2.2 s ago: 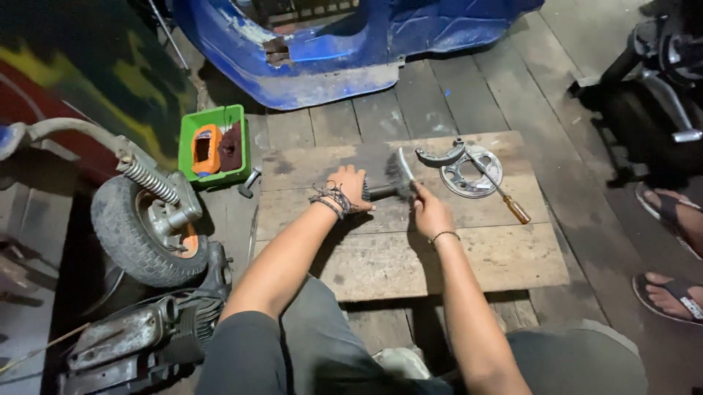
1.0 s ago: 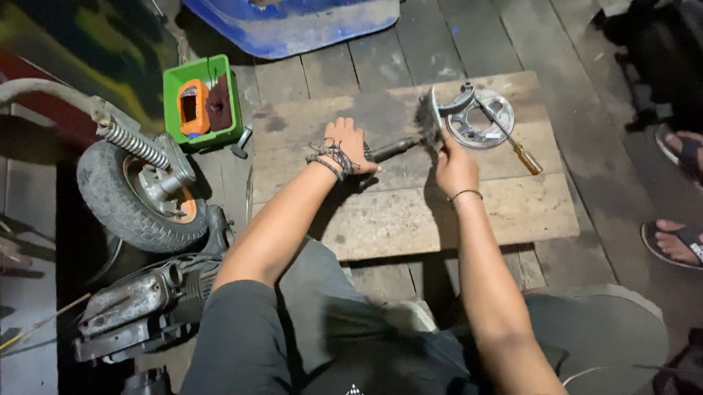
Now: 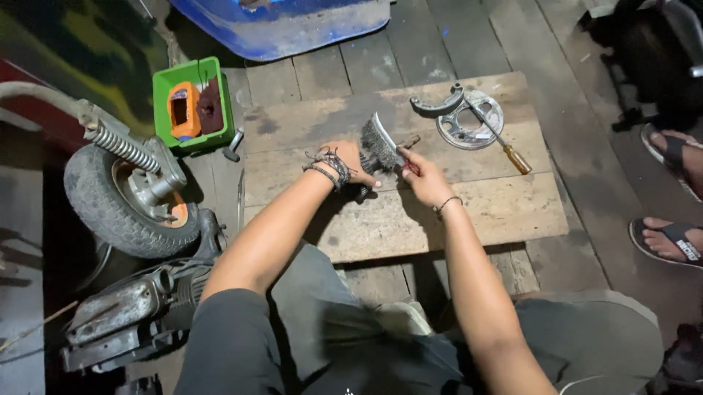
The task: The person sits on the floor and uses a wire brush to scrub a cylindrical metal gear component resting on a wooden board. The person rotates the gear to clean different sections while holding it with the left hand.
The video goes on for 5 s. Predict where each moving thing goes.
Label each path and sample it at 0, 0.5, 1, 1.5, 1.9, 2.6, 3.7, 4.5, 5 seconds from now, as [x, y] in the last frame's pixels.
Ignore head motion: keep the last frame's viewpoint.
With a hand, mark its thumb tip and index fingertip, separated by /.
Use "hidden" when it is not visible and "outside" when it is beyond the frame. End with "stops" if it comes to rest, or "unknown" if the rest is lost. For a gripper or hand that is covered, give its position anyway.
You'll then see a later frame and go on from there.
wire brush with red handle: [386, 146] [408, 131] [422, 129] [417, 130] [428, 123] [407, 132] [400, 139] [403, 136] [416, 126]
left hand: [379, 184]/[351, 155] [373, 181]/[350, 166] [375, 179]/[350, 169] [378, 183]/[351, 166] [383, 189]/[357, 156] [387, 195]/[356, 148] [368, 168]/[347, 144] [376, 172]/[349, 139] [372, 179]/[347, 136]
right hand: [404, 176]/[401, 149] [423, 167]/[421, 147] [432, 164]/[428, 140] [429, 161]/[424, 140] [442, 158]/[438, 132] [421, 166]/[418, 141] [413, 172]/[414, 149] [415, 165]/[413, 150] [429, 156]/[427, 134]

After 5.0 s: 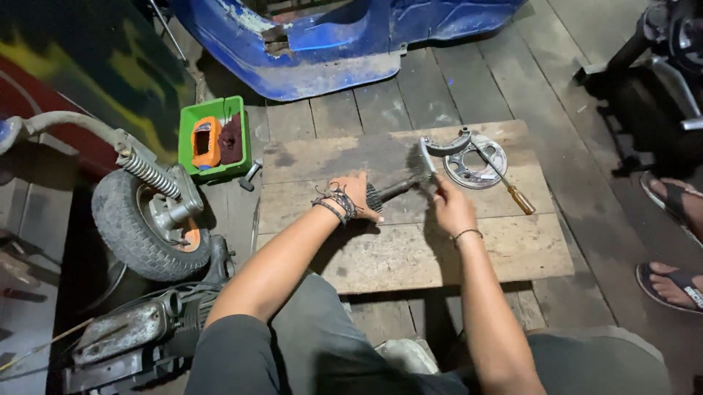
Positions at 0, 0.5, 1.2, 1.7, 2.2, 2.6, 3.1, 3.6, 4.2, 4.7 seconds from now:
wire brush with red handle: [425, 170] [392, 185] [434, 168] [406, 173] [391, 180] [387, 180] [410, 178] [406, 180] [389, 182] [387, 183]
left hand: [382, 219]/[359, 177] [377, 204]/[355, 178] [371, 198]/[363, 169] stops
right hand: [437, 199]/[435, 178] [409, 216]/[405, 193] [439, 205]/[440, 178] [413, 212]/[412, 186] [402, 217]/[399, 190] [400, 217]/[396, 192] [414, 218]/[411, 193] [415, 215]/[413, 191] [400, 222]/[395, 196] [400, 220]/[396, 196]

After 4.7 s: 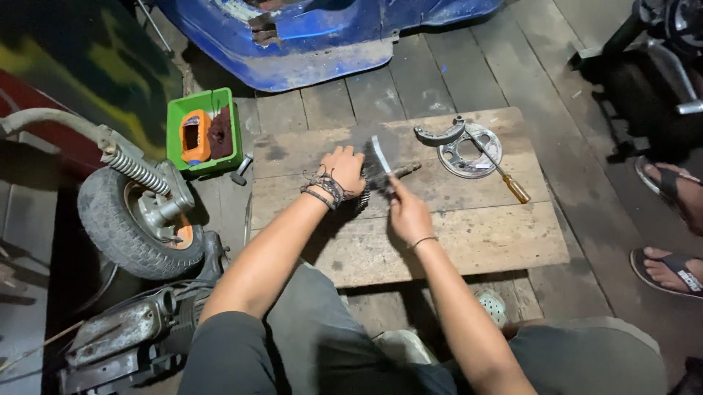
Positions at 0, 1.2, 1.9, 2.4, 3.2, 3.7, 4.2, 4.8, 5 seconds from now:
wire brush with red handle: [381, 166] [403, 156] [426, 149] [397, 149] [412, 151] [386, 163] [403, 163] [402, 158] [405, 164]
left hand: [362, 180]/[355, 162] [371, 185]/[359, 164] [374, 195]/[363, 165] [376, 205]/[367, 174] [376, 199]/[363, 174] [374, 191]/[357, 175] [375, 191]/[353, 177] stops
right hand: [395, 204]/[390, 179] [408, 194]/[408, 169] [430, 190]/[430, 163] [408, 190]/[407, 162] [415, 190]/[417, 166] [399, 197]/[397, 172] [414, 199]/[412, 175] [415, 195]/[414, 173] [418, 197]/[418, 175]

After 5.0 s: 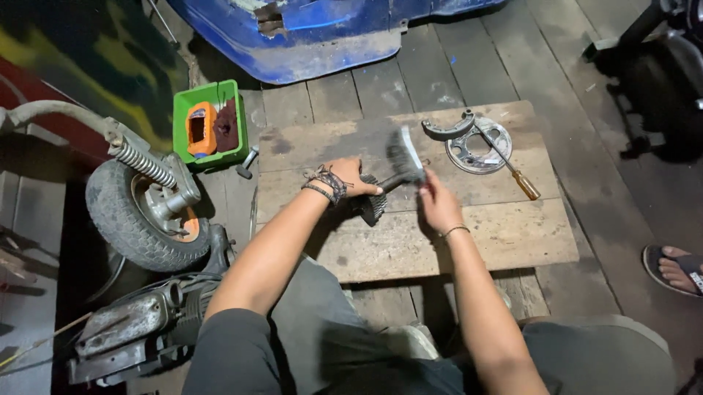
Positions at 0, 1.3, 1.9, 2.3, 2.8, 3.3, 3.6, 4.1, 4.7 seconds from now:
wire brush with red handle: [410, 159] [421, 157] [387, 169] [399, 166] [425, 154] [419, 158] [422, 158] [425, 152] [386, 165]
left hand: [380, 191]/[356, 176] [384, 193]/[358, 174] [387, 202]/[361, 166] [387, 202]/[361, 163] [384, 197]/[358, 168] [375, 182]/[356, 164] [372, 183]/[355, 161] [374, 179]/[357, 157] [373, 180]/[357, 155]
right hand: [423, 193]/[423, 171] [429, 184]/[436, 193] [402, 194]/[405, 199] [413, 189]/[415, 196] [431, 183]/[438, 193] [427, 185]/[431, 195] [432, 185]/[437, 192] [433, 181]/[440, 188] [405, 192]/[408, 199]

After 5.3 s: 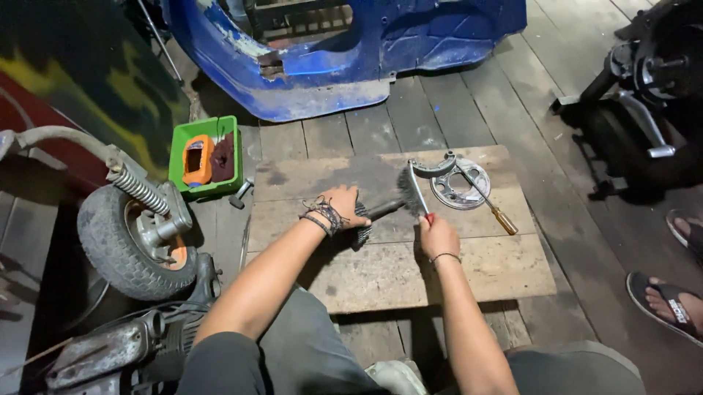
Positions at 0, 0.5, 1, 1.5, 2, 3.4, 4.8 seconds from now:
wire brush with red handle: [415, 192] [397, 195] [386, 206] [419, 194] [391, 201] [406, 197] [386, 200]
left hand: [368, 220]/[351, 193] [369, 229]/[355, 199] [367, 228]/[355, 199] [368, 229]/[355, 203] [370, 230]/[357, 200] [369, 230]/[356, 203] [372, 231]/[364, 203]
right hand: [419, 219]/[426, 226] [408, 220]/[412, 227] [397, 230]/[401, 235] [425, 220]/[431, 230] [407, 226]/[412, 231] [416, 223]/[422, 230] [401, 228]/[403, 233]

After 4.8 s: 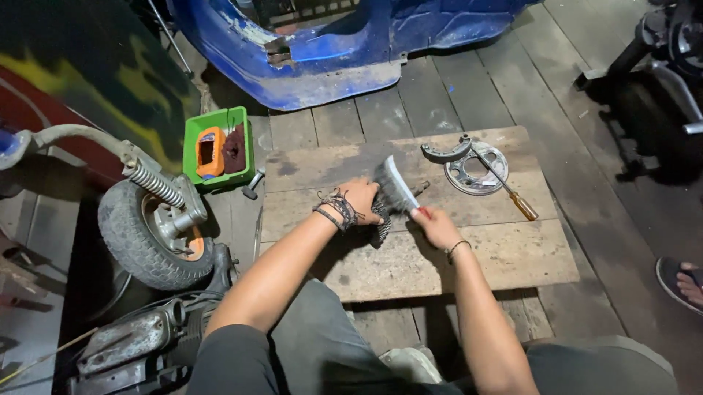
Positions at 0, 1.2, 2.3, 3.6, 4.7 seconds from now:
wire brush with red handle: [397, 187] [393, 188] [416, 177] [427, 177] [407, 176]
metal gear shaft: [382, 211] [386, 215] [380, 206] [373, 194] [371, 187]
left hand: [381, 219]/[373, 190] [385, 228]/[376, 195] [372, 206]/[362, 187] [368, 201]/[353, 171] [364, 195]/[349, 170]
right hand: [412, 215]/[414, 220] [409, 214]/[418, 224] [424, 205]/[430, 214] [428, 203]/[436, 210] [417, 212]/[416, 186]

